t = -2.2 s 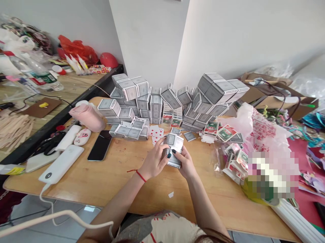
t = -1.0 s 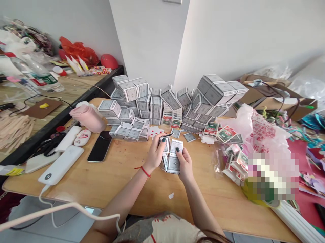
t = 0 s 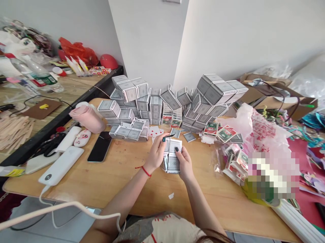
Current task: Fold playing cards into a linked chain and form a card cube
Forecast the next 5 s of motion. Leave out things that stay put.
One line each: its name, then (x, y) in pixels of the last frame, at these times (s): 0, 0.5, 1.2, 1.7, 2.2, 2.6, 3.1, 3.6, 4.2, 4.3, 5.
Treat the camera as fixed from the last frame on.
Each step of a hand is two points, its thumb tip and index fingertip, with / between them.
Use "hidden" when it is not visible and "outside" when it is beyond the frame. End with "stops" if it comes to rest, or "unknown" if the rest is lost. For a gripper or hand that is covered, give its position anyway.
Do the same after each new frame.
left hand: (165, 141)/(169, 134) (165, 140)/(172, 135) (165, 143)/(168, 136) (173, 154)/(168, 135) (170, 153)/(171, 141) (176, 166)/(179, 146) (174, 154)/(167, 155) (165, 148)/(160, 154) (165, 148)/(162, 153) stops
right hand: (176, 150)/(175, 147) (176, 149)/(174, 146) (173, 152)/(172, 144) (177, 152)/(171, 153) (176, 151)/(173, 153) (176, 152)/(174, 153) (175, 144)/(177, 154) (184, 145)/(182, 156) (190, 148)/(186, 159) stops

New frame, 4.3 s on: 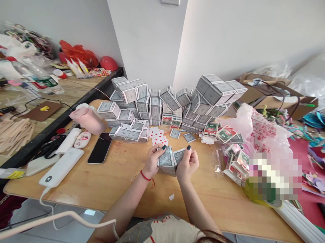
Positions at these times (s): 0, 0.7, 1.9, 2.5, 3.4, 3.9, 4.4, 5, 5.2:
left hand: (165, 149)/(162, 154) (165, 148)/(162, 152) (165, 150)/(160, 156) (170, 160)/(168, 146) (174, 168)/(172, 149) (174, 167)/(172, 148) (174, 170)/(173, 150) stops
right hand: (190, 149)/(186, 160) (190, 149)/(186, 161) (186, 148)/(184, 159) (179, 148)/(179, 149) (178, 153)/(175, 150) (178, 149)/(176, 154) (179, 152)/(179, 158) (180, 154)/(181, 160) (180, 155)/(181, 160)

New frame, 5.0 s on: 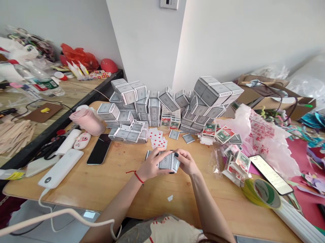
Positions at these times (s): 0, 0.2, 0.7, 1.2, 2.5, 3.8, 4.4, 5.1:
left hand: (172, 173)/(172, 152) (171, 173)/(172, 152) (172, 172)/(172, 151) (172, 173)/(172, 152) (170, 174)/(170, 153) (167, 161)/(165, 143) (163, 154)/(159, 139) (155, 146)/(158, 146)
right hand: (178, 155)/(179, 161) (178, 156)/(179, 161) (176, 153)/(176, 159) (177, 154)/(179, 162) (175, 154)/(173, 160) (174, 148)/(169, 150) (174, 159)/(174, 149) (175, 154)/(176, 144)

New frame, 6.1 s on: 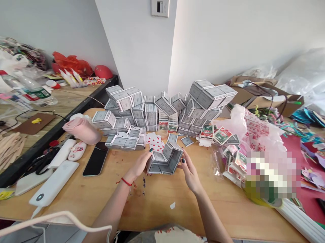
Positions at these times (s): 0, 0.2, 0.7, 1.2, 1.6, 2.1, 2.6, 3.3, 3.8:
L-shaped open box of folded playing cards: (165, 159) (163, 162) (163, 161) (162, 167) (161, 167) (161, 173) (170, 178) stops
folded square playing card: (173, 138) (173, 138) (173, 138) (173, 138) (173, 138) (172, 139) (173, 145) (172, 144) (171, 141)
left hand: (152, 152)/(157, 158) (149, 153)/(153, 156) (152, 153)/(156, 153) (145, 150)/(152, 148) (151, 156)/(152, 152) (151, 159)/(155, 155) (154, 149)/(157, 148) (156, 142)/(156, 142) (160, 147)/(163, 143)
right hand: (184, 161)/(183, 150) (183, 159)/(178, 158) (171, 148)/(168, 142) (176, 153)/(169, 155) (173, 156)/(169, 159) (169, 145)/(173, 136) (170, 149)/(174, 140) (172, 147)/(174, 138) (172, 144)/(177, 134)

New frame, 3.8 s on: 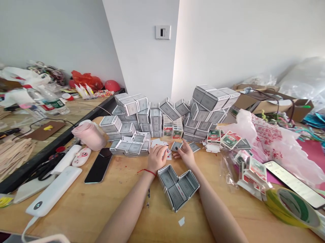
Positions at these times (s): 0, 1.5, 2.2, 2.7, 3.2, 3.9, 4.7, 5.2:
L-shaped open box of folded playing cards: (178, 188) (178, 187) (171, 147) (169, 150) (168, 152) (168, 152) (168, 153) (170, 154)
L-shaped panel of linked playing cards: (131, 144) (194, 166) (199, 140) (184, 142) (180, 146) (177, 145) (177, 147) (179, 155)
face-up playing cards: (161, 147) (158, 154) stops
left hand: (165, 152)/(168, 147) (167, 183)/(167, 159) (174, 137)/(173, 127) (168, 128)/(171, 127) (167, 130)/(170, 130) (165, 130)/(168, 130) (166, 130)/(170, 131) (167, 130)/(171, 131)
right hand: (177, 149)/(182, 139) (210, 152)/(196, 149) (203, 130)/(199, 120) (184, 129)/(182, 123) (180, 132)/(178, 125) (178, 135)/(175, 126) (178, 137)/(175, 126) (177, 137)/(177, 124)

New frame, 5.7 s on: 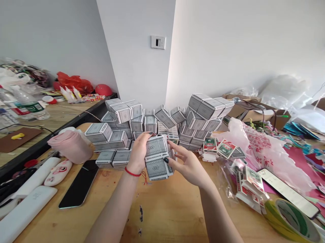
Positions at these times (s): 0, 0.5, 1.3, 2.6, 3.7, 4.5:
L-shaped open box of folded playing cards: (158, 158) (158, 158) (152, 150) (166, 136) (170, 153) (171, 155)
L-shaped panel of linked playing cards: (169, 157) (168, 157) (161, 142) (178, 138) (177, 149) (178, 151)
left hand: (151, 135)/(154, 135) (151, 134)/(153, 132) (140, 131)/(143, 133) (169, 154)/(158, 125) (161, 140)/(164, 136) (161, 139)/(165, 138)
right hand: (169, 159)/(168, 141) (169, 160)/(167, 141) (163, 161)/(160, 146) (176, 152)/(179, 134) (182, 152)/(175, 136) (183, 151)/(177, 136)

